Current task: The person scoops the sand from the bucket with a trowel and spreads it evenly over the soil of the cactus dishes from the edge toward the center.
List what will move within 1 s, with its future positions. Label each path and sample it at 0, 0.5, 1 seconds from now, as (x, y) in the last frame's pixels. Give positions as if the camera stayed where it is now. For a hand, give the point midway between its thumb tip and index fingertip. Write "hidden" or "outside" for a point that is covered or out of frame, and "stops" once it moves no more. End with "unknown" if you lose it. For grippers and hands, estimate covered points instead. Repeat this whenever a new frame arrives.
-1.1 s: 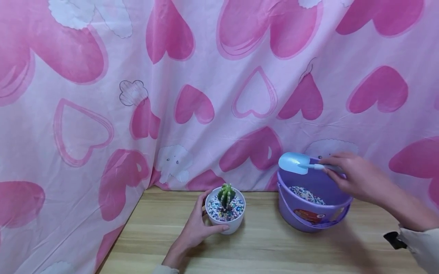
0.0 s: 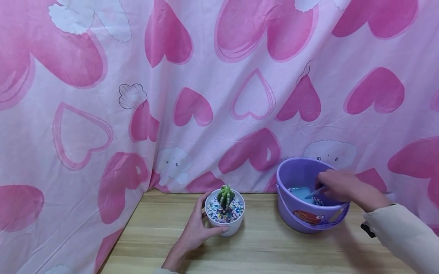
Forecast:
right hand: (323, 193) (317, 197) (306, 187)

